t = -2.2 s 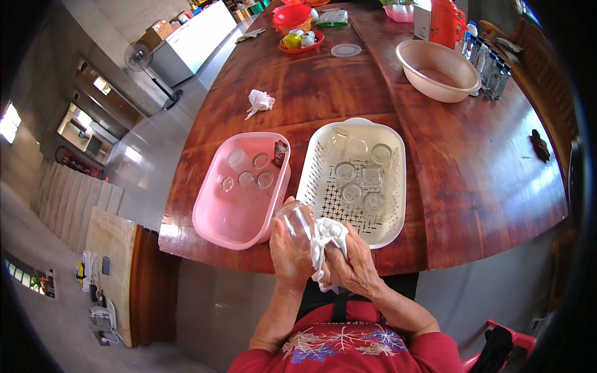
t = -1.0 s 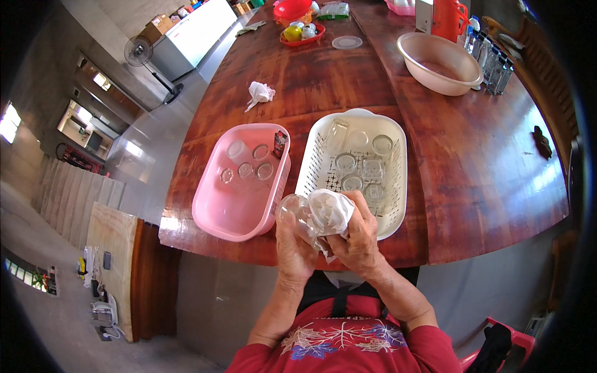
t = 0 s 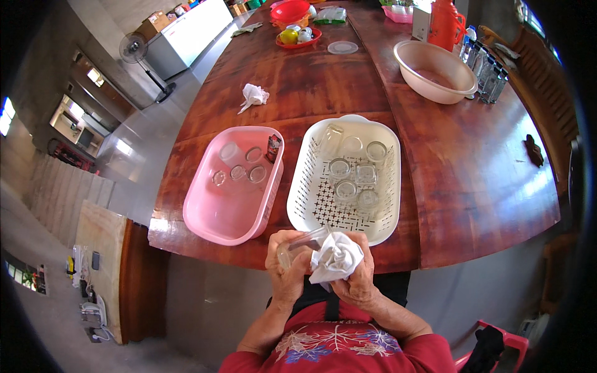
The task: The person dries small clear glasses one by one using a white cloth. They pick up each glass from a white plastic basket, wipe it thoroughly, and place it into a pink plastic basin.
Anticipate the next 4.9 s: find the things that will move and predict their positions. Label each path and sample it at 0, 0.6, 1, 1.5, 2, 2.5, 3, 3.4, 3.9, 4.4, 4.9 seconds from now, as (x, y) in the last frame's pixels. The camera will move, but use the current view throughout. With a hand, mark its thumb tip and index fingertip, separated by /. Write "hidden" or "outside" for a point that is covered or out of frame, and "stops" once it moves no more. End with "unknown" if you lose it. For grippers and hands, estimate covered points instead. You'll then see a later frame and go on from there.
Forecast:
small clear glass: (302, 247) (319, 251) (326, 247) (339, 244) (359, 220) (345, 220) (312, 222) (329, 217) (333, 205) (328, 211) (308, 229)
white cloth: (335, 256) (358, 253) (357, 233) (374, 232) (382, 227) (370, 227) (349, 246) (402, 224) (342, 218) (338, 206) (326, 206)
white perforated plastic basket: (345, 179) (345, 179) (345, 179) (345, 179) (345, 179) (345, 179) (353, 177) (367, 165) stops
left hand: (308, 251)/(295, 233) (338, 267)/(313, 240) (345, 256)/(323, 243) (348, 254)/(338, 228) (352, 227)/(363, 221) (331, 221)/(346, 208) (291, 220)/(312, 205) (308, 213)/(333, 201) (320, 213)/(338, 200) (315, 213)/(320, 196) (292, 236)/(306, 207)
right hand: (323, 267)/(331, 244) (347, 264)/(347, 246) (359, 228)/(351, 218) (365, 236)/(367, 211) (370, 241)/(385, 214) (364, 236)/(368, 214) (360, 253)/(356, 235) (408, 228)/(403, 204) (336, 243)/(334, 214) (343, 219)/(340, 200) (329, 212)/(326, 197)

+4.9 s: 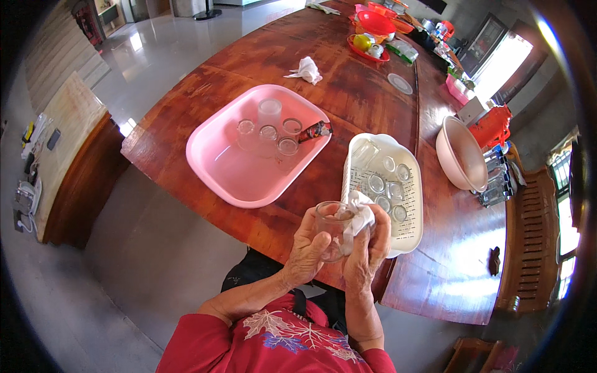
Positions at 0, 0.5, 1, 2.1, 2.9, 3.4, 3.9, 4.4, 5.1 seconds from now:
small clear glass: (332, 228) (334, 217) (328, 219) (323, 226) (325, 228) (320, 221) (317, 213) (315, 210) (338, 256)
white cloth: (359, 216) (337, 244) (345, 227) (343, 255) (324, 269) (329, 256) (338, 243) (323, 247) (364, 241)
left hand: (321, 230)/(334, 206) (317, 208)/(334, 205) (325, 214)/(335, 206) (331, 231)/(329, 209) (308, 216)/(337, 203) (310, 228)/(319, 199) (294, 205)/(320, 200) (299, 206)/(316, 190) (340, 283)/(347, 239)
right hand: (359, 224)/(363, 209) (337, 258)/(338, 242) (345, 243)/(354, 222) (345, 265)/(352, 244) (332, 261)/(330, 245) (339, 245)/(324, 238) (331, 257)/(348, 236) (321, 257)/(320, 249) (362, 258)/(365, 235)

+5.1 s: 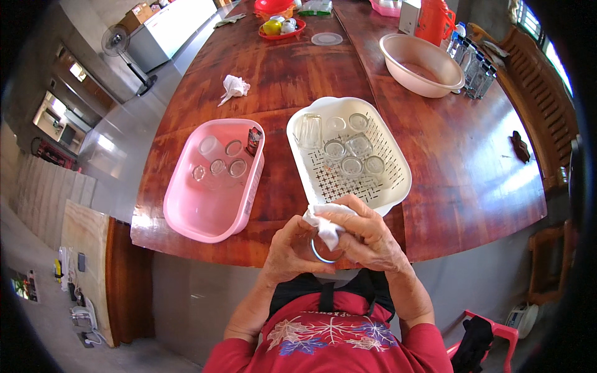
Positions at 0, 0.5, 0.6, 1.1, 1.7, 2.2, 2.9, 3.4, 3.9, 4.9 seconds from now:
small clear glass: (317, 245) (311, 238) (316, 238) (310, 252) (294, 217) (289, 205) (238, 196) (200, 194) (189, 201) (195, 191)
white cloth: (326, 222) (334, 227) (338, 243) (313, 240) (327, 222) (312, 232) (312, 246) (316, 244) (321, 246) (316, 243)
left hand: (333, 270)/(318, 224) (332, 249)/(305, 213) (329, 248)/(312, 221) (324, 277)/(318, 213) (280, 211)/(297, 194) (267, 205)/(300, 191) (253, 210)/(227, 187) (205, 205)/(192, 189) (202, 205)/(194, 186) (346, 181)/(341, 161)
right hand: (335, 238)/(323, 216) (335, 235)/(335, 221) (334, 237)/(334, 231) (324, 241)/(321, 228) (330, 230)/(322, 209) (317, 243)/(316, 218) (319, 254)/(308, 235) (324, 251)/(317, 233) stops

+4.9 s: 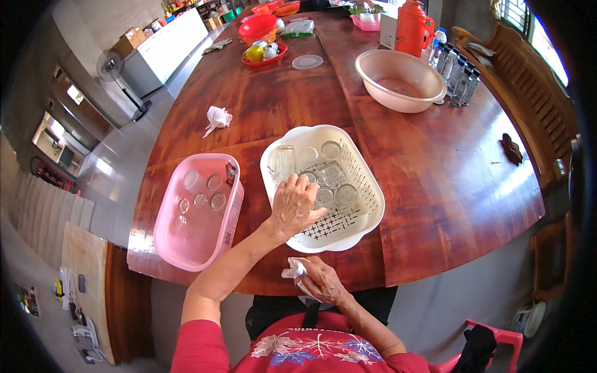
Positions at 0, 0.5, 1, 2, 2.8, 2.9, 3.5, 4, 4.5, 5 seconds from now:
small clear glass: (323, 197) (317, 202) (262, 218) (290, 259) (282, 274) (281, 274) (274, 277) (269, 259) (273, 270) (280, 288)
white cloth: (295, 270) (295, 270) (306, 279) (293, 237) (289, 255) (288, 265) (286, 269) (276, 286) (281, 257) (277, 269)
left hand: (321, 210)/(315, 191) (323, 214)/(313, 189) (258, 230)/(246, 200) (265, 238)/(287, 223) (310, 279)/(288, 243) (307, 275)/(284, 243) (295, 282)/(274, 243) (252, 256)/(272, 238) (251, 247)/(274, 237) (274, 254)/(284, 242)
right hand: (300, 279)/(295, 260) (300, 279)/(295, 259) (311, 286)/(308, 268) (298, 246)/(293, 222) (303, 255)/(291, 246) (305, 275)/(289, 261) (297, 278)/(289, 264) (283, 298)/(274, 286) (291, 265)/(283, 245) (292, 272)/(280, 250)

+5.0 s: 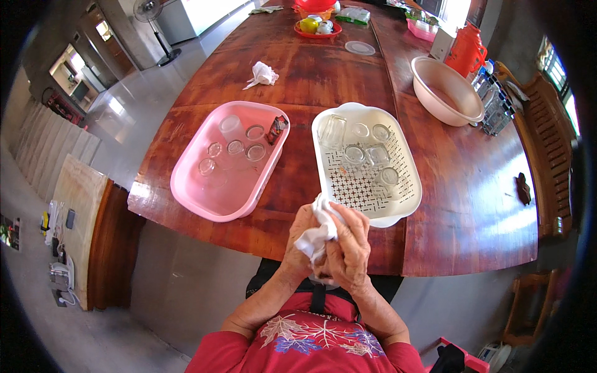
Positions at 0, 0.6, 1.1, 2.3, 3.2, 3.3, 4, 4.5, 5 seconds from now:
small clear glass: (318, 254) (314, 219) (314, 230) (312, 239) (328, 248) (331, 246) (321, 212) (311, 217) (318, 221)
white cloth: (317, 233) (317, 245) (338, 233) (337, 241) (348, 247) (352, 253) (325, 218) (328, 213) (338, 202)
left hand: (316, 217)/(324, 208) (288, 203)/(308, 191) (320, 223)/(319, 211) (323, 236)/(323, 225) (341, 264)/(344, 225) (341, 256)/(343, 224) (319, 212)/(322, 196) (298, 204)/(316, 197) (297, 205)/(325, 194)
right hand: (330, 238)/(328, 213) (329, 245)/(331, 224) (347, 225)/(341, 208) (342, 249)/(343, 226) (346, 238)/(345, 230) (345, 241)/(341, 231) (317, 249)/(319, 223) (331, 228)/(335, 199) (342, 212)/(344, 186)

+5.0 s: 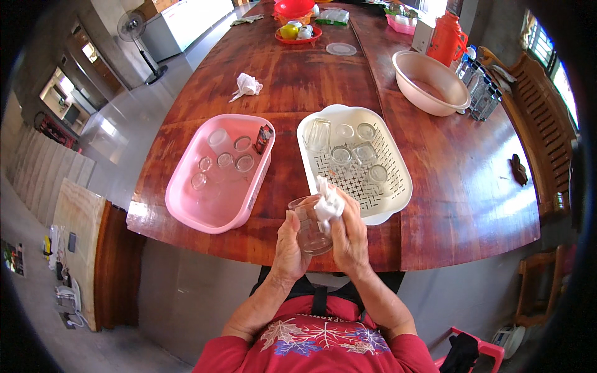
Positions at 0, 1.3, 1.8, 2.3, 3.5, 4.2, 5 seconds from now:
small clear glass: (310, 225) (296, 209) (303, 215) (324, 237) (317, 239) (324, 255) (327, 237)
white cloth: (327, 204) (314, 239) (322, 229) (333, 203) (337, 230) (334, 220) (329, 210)
left hand: (287, 210)/(315, 198) (260, 205)/(298, 192) (267, 204)/(309, 193) (301, 220)/(326, 205) (337, 252)/(314, 217) (334, 265)/(324, 232) (341, 259)/(323, 213)
right hand: (332, 214)/(331, 188) (314, 253)/(316, 238) (329, 246)/(327, 232) (343, 211)/(342, 194) (338, 241)/(329, 233) (344, 268)/(330, 262) (344, 218)/(331, 208)

